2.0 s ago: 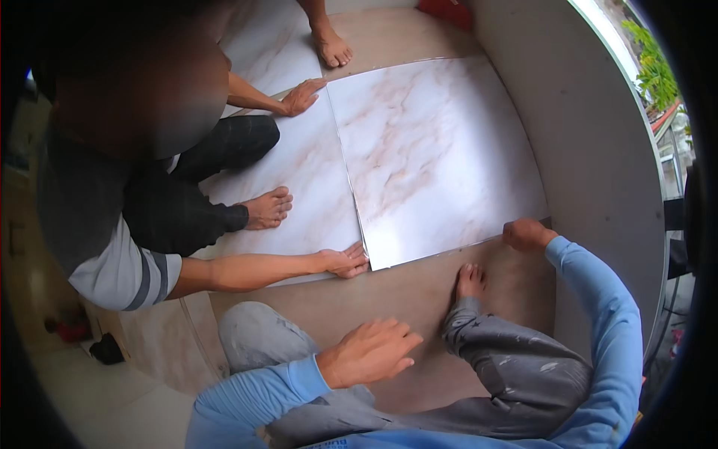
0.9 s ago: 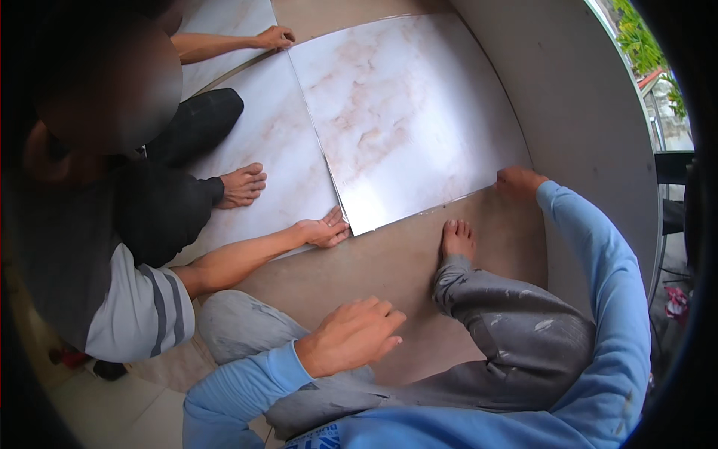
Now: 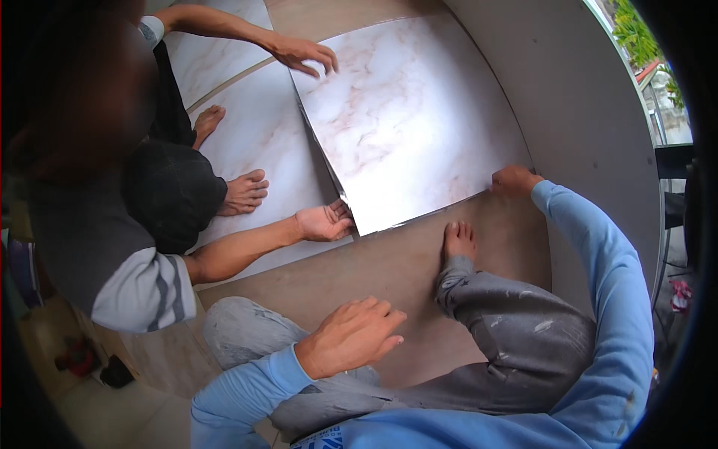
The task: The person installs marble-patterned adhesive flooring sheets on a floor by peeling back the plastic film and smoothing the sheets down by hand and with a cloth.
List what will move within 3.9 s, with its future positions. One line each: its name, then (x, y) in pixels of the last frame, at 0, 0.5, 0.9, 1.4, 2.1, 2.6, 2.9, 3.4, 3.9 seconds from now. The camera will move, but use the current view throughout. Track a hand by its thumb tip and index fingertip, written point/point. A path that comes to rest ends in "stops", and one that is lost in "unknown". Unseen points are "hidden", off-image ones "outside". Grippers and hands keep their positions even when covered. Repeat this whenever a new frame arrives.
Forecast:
white marble-patterned adhesive flooring sheet: (411, 121) (436, 118) (431, 123) (416, 117) (410, 140) (426, 151) (458, 164) (621, 325) (623, 332)
left hand: (395, 341)/(399, 318) (393, 354)/(397, 330) (386, 361)/(383, 346) (390, 362)/(391, 343) (394, 366)/(394, 346) (405, 368)/(406, 351) (429, 373)/(432, 355) outside/(517, 440) outside/(518, 442)
right hand: (491, 189)/(498, 187) (519, 207)/(524, 208) (502, 231)/(504, 232) (511, 234)/(510, 231) (506, 192)/(512, 192) (504, 181)/(492, 180) (523, 226)/(522, 215) (595, 406)/(612, 385) (581, 417)/(595, 397)

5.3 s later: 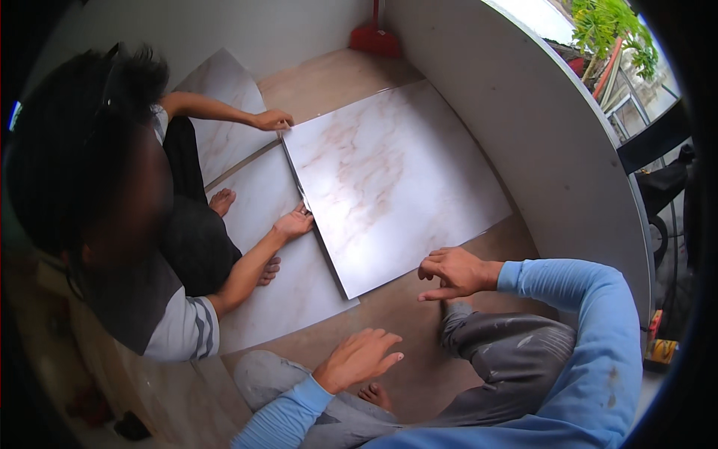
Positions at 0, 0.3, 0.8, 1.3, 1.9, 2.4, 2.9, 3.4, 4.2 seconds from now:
white marble-patterned adhesive flooring sheet: (393, 185) (393, 185) (319, 188) (311, 178) (312, 180) (309, 180) (319, 177) (322, 176) (317, 180)
left hand: (399, 356)/(396, 340) (378, 357)/(376, 338) (344, 366)/(340, 350) (345, 359)/(339, 342) (343, 364)/(339, 347) (342, 361)/(338, 344) (345, 359)/(340, 346) (352, 362)/(346, 349) (345, 366)/(339, 351)
right hand: (425, 300)/(429, 277) (422, 269)/(430, 261) (428, 205)/(431, 207) (435, 179)/(437, 179) (438, 179)/(448, 163) (434, 175)/(438, 163) (444, 172)/(445, 167) (448, 175)/(450, 169) (442, 180)/(440, 170)

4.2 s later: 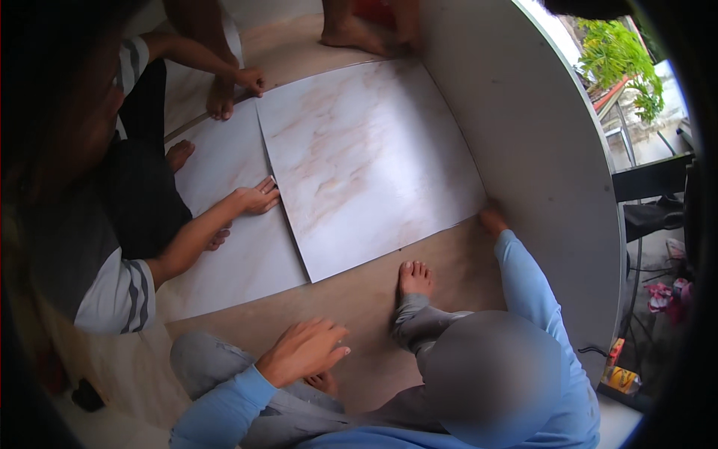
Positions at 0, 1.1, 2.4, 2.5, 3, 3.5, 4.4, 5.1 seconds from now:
white marble-patterned adhesive flooring sheet: (368, 165) (368, 157) (382, 112) (383, 108) (371, 90) (410, 108) (451, 127) (427, 130)
left hand: (345, 351)/(343, 334) (344, 348)/(340, 332) (343, 269)/(330, 264) (342, 260)/(330, 258) (325, 230)/(321, 240) (290, 231)/(289, 239) (303, 254)/(300, 267) (295, 258)/(294, 273)
right hand: (479, 216)/(480, 206) (471, 216)/(482, 203) (468, 207)/(470, 209) (469, 202)/(470, 203) (480, 176)/(475, 183) (515, 200)/(511, 212) (526, 235)/(523, 228) (461, 249)/(458, 240)

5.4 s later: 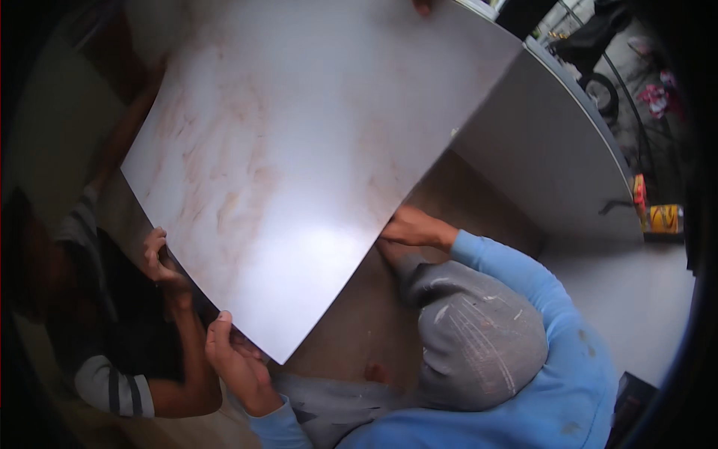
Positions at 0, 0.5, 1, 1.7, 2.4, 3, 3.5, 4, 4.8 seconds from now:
white marble-patterned adhesive flooring sheet: (309, 140) (311, 130) (299, 133) (290, 150) (296, 159) (286, 171) (295, 172) stops
left hand: (219, 312)/(229, 323) (248, 296)/(252, 295) (291, 286)/(297, 284) (322, 279)/(330, 268) (333, 295)/(341, 285) (318, 304)/(329, 306) (324, 306)/(334, 307) (317, 308)/(325, 310) (310, 315)/(327, 310)
right hand: (366, 230)/(358, 203) (403, 171)/(395, 168) (387, 203)/(399, 215) (372, 216)/(378, 225) (373, 222)/(387, 230) (368, 223)/(377, 229) (374, 224)/(380, 223) stops

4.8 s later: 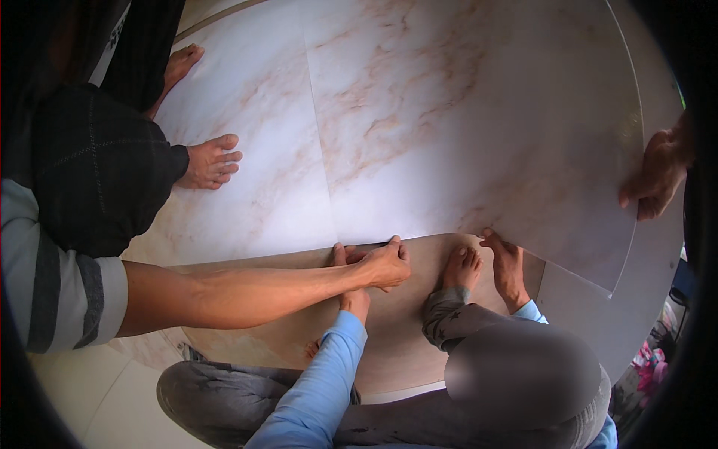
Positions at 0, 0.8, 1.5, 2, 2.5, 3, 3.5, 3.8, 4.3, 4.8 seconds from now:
white marble-patterned adhesive flooring sheet: (462, 118) (461, 122) (462, 113) (466, 110) (465, 104) (467, 103) (466, 98) (467, 99) (465, 97) (479, 113)
left hand: (338, 245)/(355, 251) (329, 235)/(318, 223) (338, 237)/(335, 211) (329, 182)/(317, 149) (318, 135)/(314, 111) (400, 127)/(406, 113) (341, 117)/(327, 82) (385, 152)/(423, 181) (314, 93)/(350, 73) (325, 181)/(307, 143)

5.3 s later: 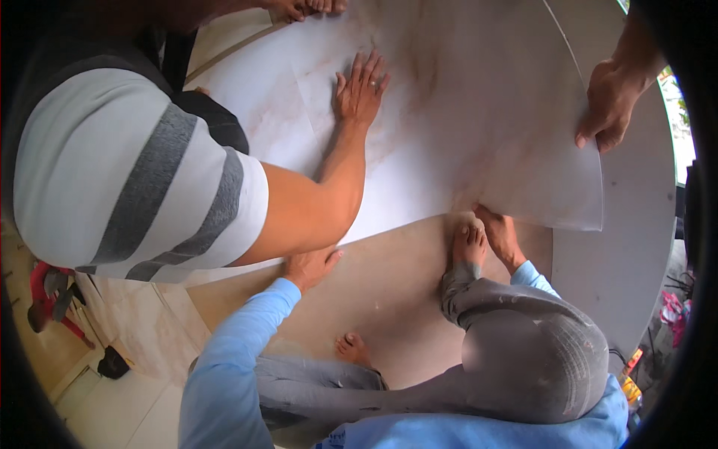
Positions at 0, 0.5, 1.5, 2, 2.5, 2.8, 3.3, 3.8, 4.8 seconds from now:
white marble-patterned adhesive flooring sheet: (449, 103) (444, 97) (450, 95) (455, 96) (453, 97) (454, 101) (456, 114) (460, 118) (451, 106)

